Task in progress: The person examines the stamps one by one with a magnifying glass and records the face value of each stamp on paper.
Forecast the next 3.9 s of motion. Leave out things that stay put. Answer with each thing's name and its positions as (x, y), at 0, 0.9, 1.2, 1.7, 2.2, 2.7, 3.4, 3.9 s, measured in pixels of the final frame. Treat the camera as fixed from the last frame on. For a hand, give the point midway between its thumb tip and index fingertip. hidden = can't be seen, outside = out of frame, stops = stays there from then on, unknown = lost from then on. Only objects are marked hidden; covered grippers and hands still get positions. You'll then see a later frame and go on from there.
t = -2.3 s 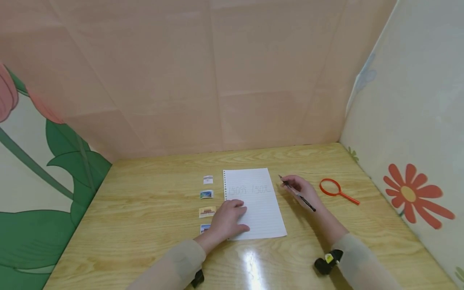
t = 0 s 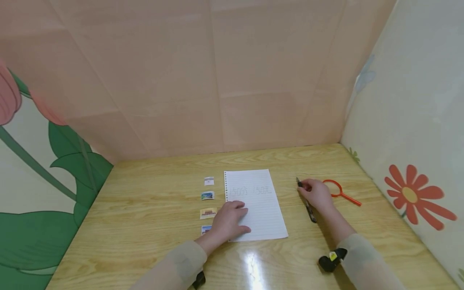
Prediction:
right hand: (309, 187) (318, 184) (334, 185) (356, 188) (363, 192) (361, 195) (356, 197) (355, 197)

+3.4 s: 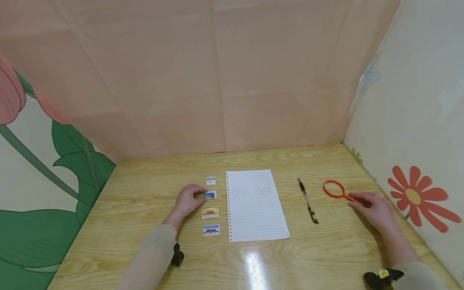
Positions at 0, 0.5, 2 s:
red magnifying glass: (344, 195) (343, 195) (251, 190)
right hand: (359, 198) (358, 198) (267, 191)

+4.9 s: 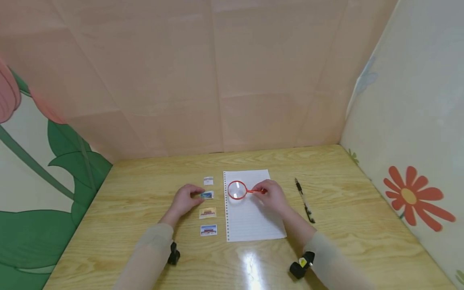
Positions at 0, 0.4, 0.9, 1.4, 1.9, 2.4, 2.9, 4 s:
red magnifying glass: (247, 191) (290, 188) (328, 189) (335, 192) (336, 193) stops
right hand: (262, 193) (304, 190) (341, 192) (350, 194) (351, 196) (353, 196) (333, 187) (308, 191)

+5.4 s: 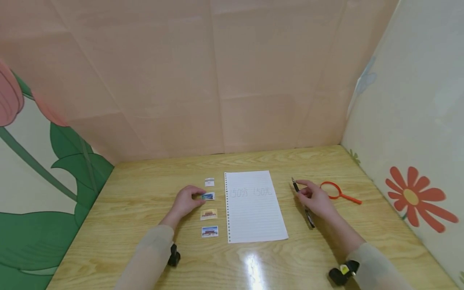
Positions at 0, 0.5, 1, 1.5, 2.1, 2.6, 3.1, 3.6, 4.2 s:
black pen: (303, 203) (293, 203) (284, 200) (274, 197) (257, 196) (255, 198) stops
left hand: (213, 197) (224, 202) (240, 218) (245, 228) (244, 233) (241, 225) stops
right hand: (305, 189) (295, 191) (283, 191) (265, 193) (248, 200) stops

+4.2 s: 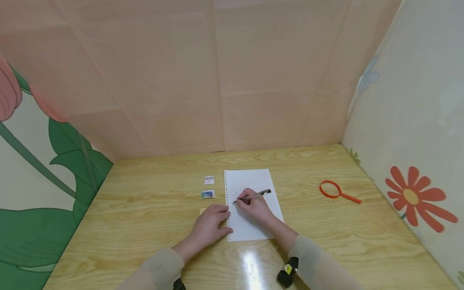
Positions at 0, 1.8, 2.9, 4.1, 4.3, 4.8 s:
black pen: (252, 197) (254, 200) (255, 197) (262, 198) (260, 196) (261, 201)
right hand: (246, 201) (249, 207) (251, 202) (257, 202) (256, 201) (256, 206)

